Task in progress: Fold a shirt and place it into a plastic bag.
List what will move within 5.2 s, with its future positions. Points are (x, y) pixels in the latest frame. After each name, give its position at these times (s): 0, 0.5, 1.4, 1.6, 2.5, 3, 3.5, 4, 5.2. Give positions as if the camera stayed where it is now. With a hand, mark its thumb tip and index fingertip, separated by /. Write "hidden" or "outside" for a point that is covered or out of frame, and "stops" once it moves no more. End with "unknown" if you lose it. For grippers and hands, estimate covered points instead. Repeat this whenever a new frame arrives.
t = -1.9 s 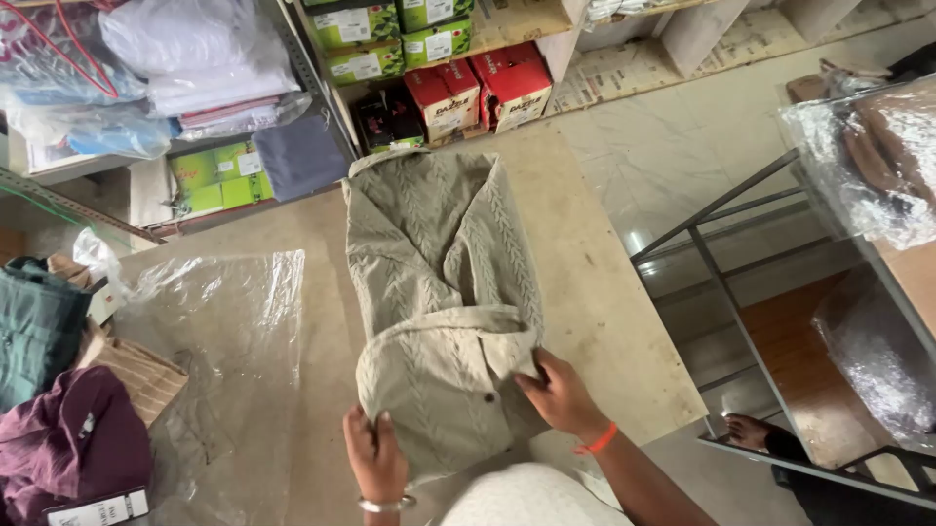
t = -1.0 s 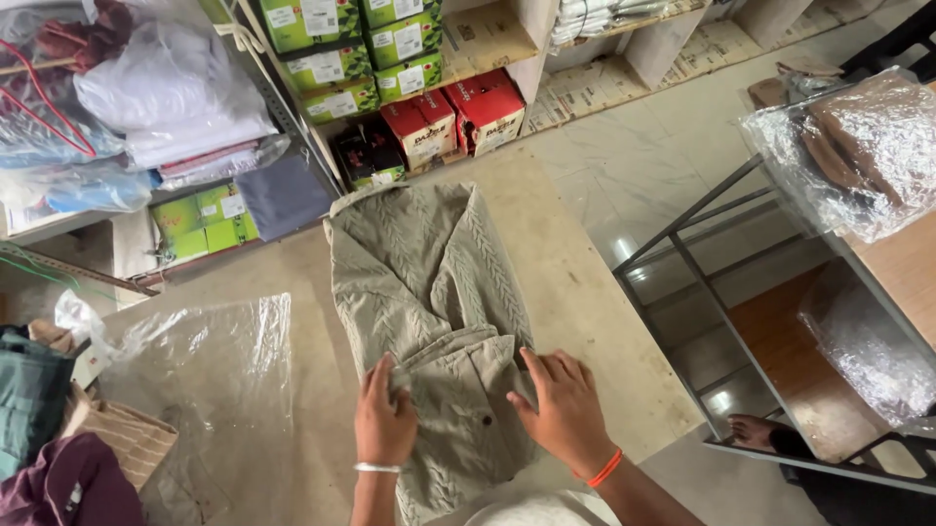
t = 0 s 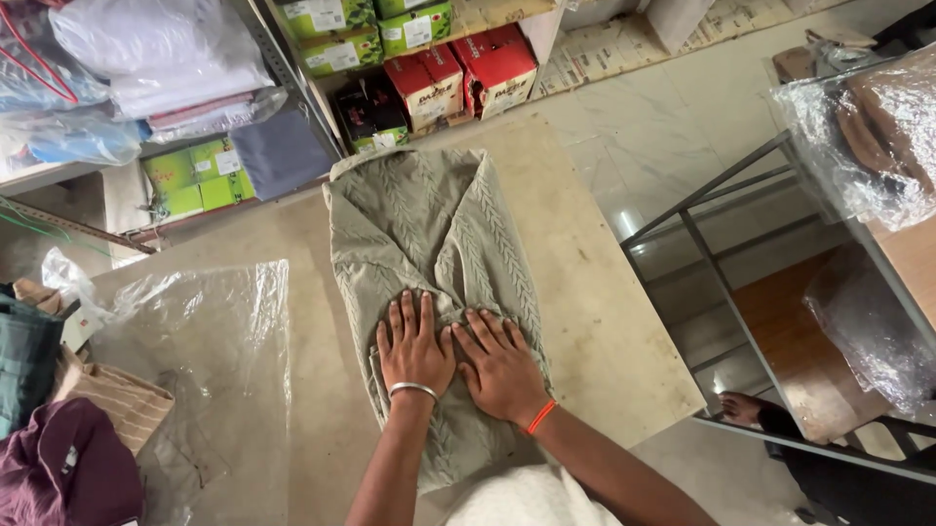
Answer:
grey-green cable-knit shirt: (436, 307) (440, 309) (446, 325) (445, 327) (479, 402) (473, 360) (475, 348) (460, 335) (455, 346)
left hand: (445, 331)/(422, 295) (446, 329)/(423, 293) (449, 379)/(431, 341) (485, 483)/(479, 437) (446, 522)/(467, 499) (402, 352)/(414, 335) (413, 310)/(416, 293) (439, 296)/(415, 261) (389, 312)/(346, 305)
right hand: (463, 365)/(456, 324) (465, 367)/(459, 327) (496, 460)/(481, 394) (527, 488)/(501, 434) (606, 512)/(562, 481) (519, 324)/(498, 317) (496, 276)/(482, 279) (447, 285)/(444, 246) (509, 281)/(520, 285)

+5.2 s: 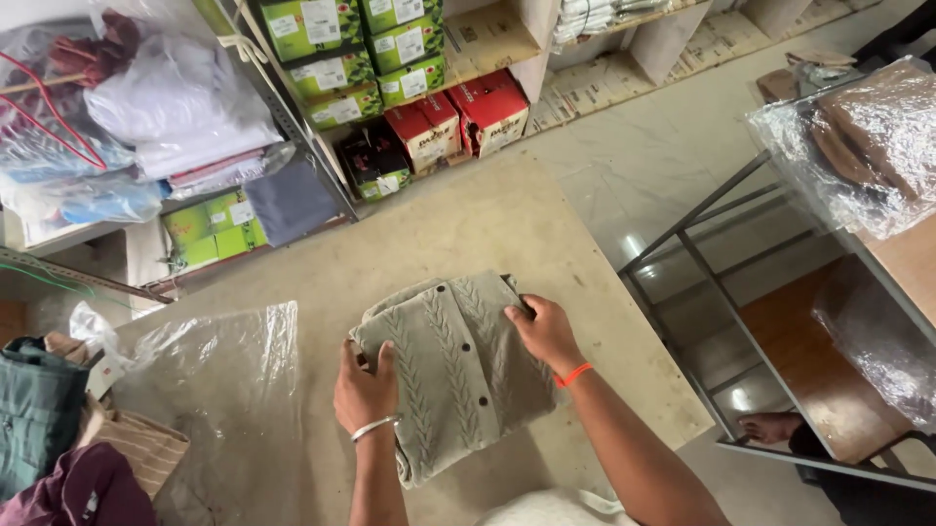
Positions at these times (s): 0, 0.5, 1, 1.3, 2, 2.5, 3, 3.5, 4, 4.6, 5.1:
grey-green cable-knit shirt: (456, 374) (456, 373) (450, 377) (446, 384) (439, 379) (458, 376) (462, 378) (457, 379) (460, 369) (468, 381) (461, 413)
left hand: (390, 343)/(349, 339) (353, 343)/(362, 349) (363, 378)/(360, 373) (360, 408)/(354, 393) (346, 360)/(337, 358) (408, 325)/(365, 306) (408, 326)/(373, 307) (407, 323)/(371, 304) (408, 318)/(360, 296) (359, 447)/(332, 427) (357, 446)/(328, 417)
right hand: (507, 308)/(518, 310) (501, 277)/(529, 256) (495, 280)/(492, 273) (501, 284)/(492, 277) (479, 278)/(482, 269) (446, 295)/(456, 261) (460, 298)/(462, 273) (446, 298)/(468, 254) (458, 320)/(470, 272) (472, 441)/(448, 420) (463, 415)/(454, 379)

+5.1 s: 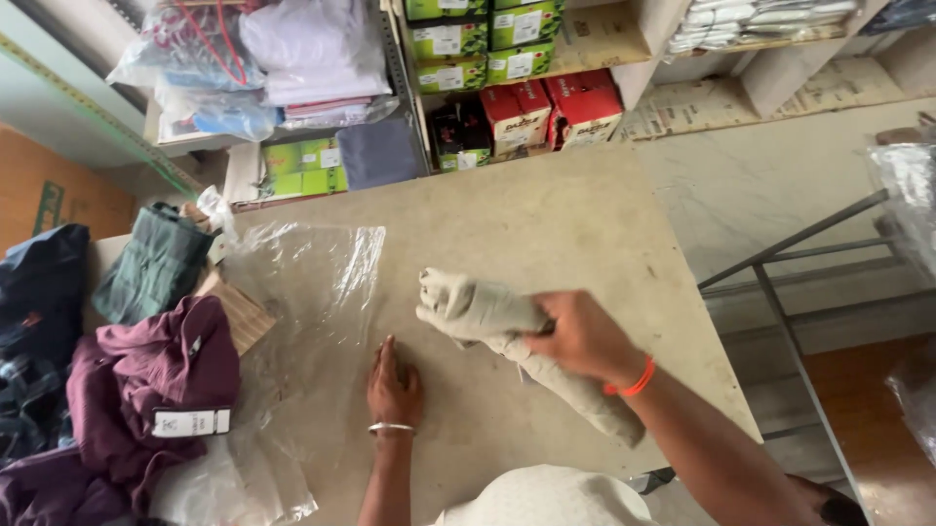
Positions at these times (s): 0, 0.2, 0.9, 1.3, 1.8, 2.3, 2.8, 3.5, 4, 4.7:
grey-green cable-knit shirt: (519, 343) (545, 327) (548, 342) (540, 357) (540, 358) (540, 362) (539, 364) (542, 355) (524, 353) (514, 351)
left hand: (408, 367)/(388, 336) (406, 366)/(388, 334) (434, 354)/(436, 353) (486, 321)/(456, 315) (481, 309)/(466, 325) (476, 313)/(455, 333) (469, 326)/(477, 333) (545, 329)/(523, 290) (519, 323)/(492, 286) (522, 324)/(494, 286)
right hand: (524, 340)/(520, 309) (573, 287)/(572, 281) (600, 389)/(598, 386) (647, 342)/(656, 331) (613, 323)/(623, 306) (621, 316)/(623, 308) (608, 322)/(611, 314) (557, 332)/(571, 297) (536, 327)/(546, 292) (534, 335)/(554, 298)

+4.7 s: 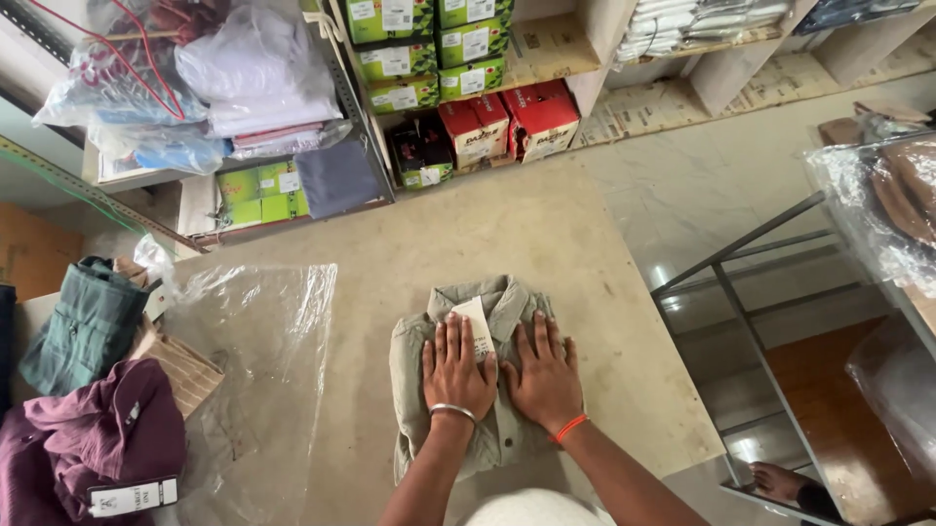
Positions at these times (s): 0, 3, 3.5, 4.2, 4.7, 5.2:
clear plastic bag: hidden hidden hidden (513, 378) (501, 371) (413, 364)
right hand: (505, 362)/(523, 322) (518, 357)/(530, 318) (528, 365)/(534, 319) (615, 419)/(579, 399) (560, 448)/(553, 440) (475, 489)/(471, 484)

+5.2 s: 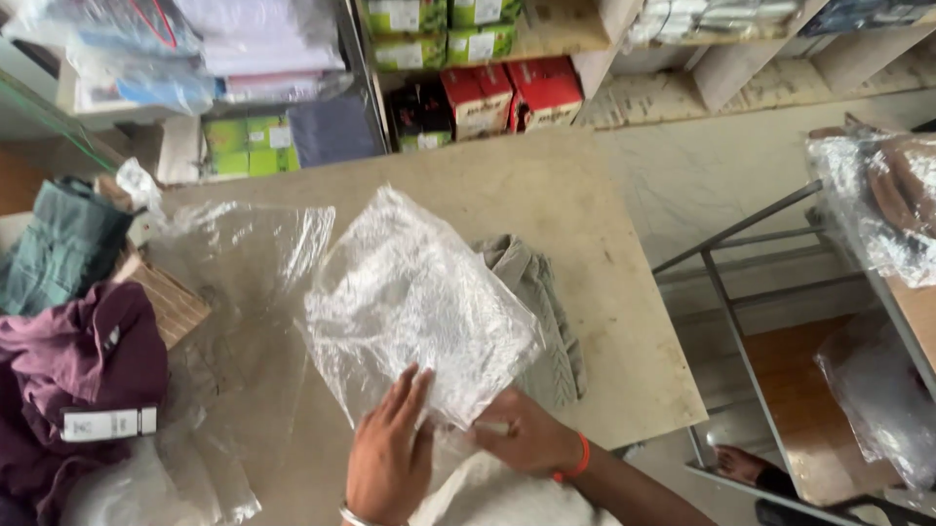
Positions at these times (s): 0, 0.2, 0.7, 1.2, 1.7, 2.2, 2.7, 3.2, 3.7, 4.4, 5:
grey-green cable-knit shirt: (497, 333) (497, 333) (490, 339) (575, 331) (622, 365) (622, 365) (622, 365) (618, 374) (594, 370) (583, 358) (573, 349)
clear plastic bag: (417, 310) (392, 306) (333, 284) (367, 296) (416, 292) (412, 288) (426, 275) (431, 269) (436, 271) (446, 248) (456, 235)
left hand: (428, 420)/(424, 367) (372, 409)/(378, 362) (356, 384)/(349, 343) (391, 368)/(381, 334) (499, 392)/(464, 335) (487, 380)/(458, 328) (469, 366)/(465, 331) (461, 352)/(462, 350) (481, 345)/(484, 336) (487, 363)/(487, 343) (458, 349)/(460, 343)
right hand: (473, 434)/(469, 431) (470, 405)/(472, 411) (432, 383)/(432, 334) (523, 355)/(535, 320) (561, 380)/(575, 329) (529, 394)/(527, 342) (595, 304)/(610, 246) (596, 324)/(602, 305) (565, 317)/(561, 307) (559, 277)/(555, 266) (570, 267)/(568, 262)

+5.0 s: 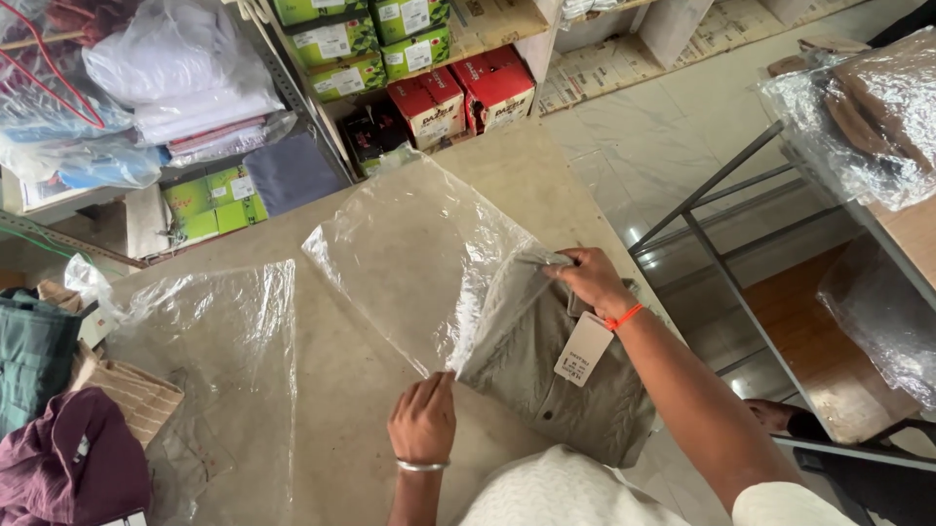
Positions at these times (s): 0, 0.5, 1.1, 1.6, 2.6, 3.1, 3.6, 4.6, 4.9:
grey-green cable-knit shirt: (563, 358) (555, 359) (541, 338) (550, 333) (550, 334) (542, 331) (533, 318) (518, 332) (512, 329)
clear plastic bag: (424, 263) (418, 264) (434, 223) (432, 223) (426, 228) (417, 225) stops
left hand: (447, 380)/(449, 373) (443, 390)/(449, 377) (427, 333)/(425, 328) (429, 330)/(420, 327) (426, 335)/(421, 330) (432, 335)/(428, 333) (430, 338)/(429, 331) (424, 345)/(425, 337) (415, 345)/(411, 322)
right hand: (546, 270)/(545, 265) (535, 269)/(539, 264) (541, 271)/(573, 217) (484, 350)/(480, 312) (459, 333)/(457, 299) (460, 322)/(461, 283) (435, 313)/(436, 272) (528, 256)/(540, 225) (519, 255)/(521, 222)

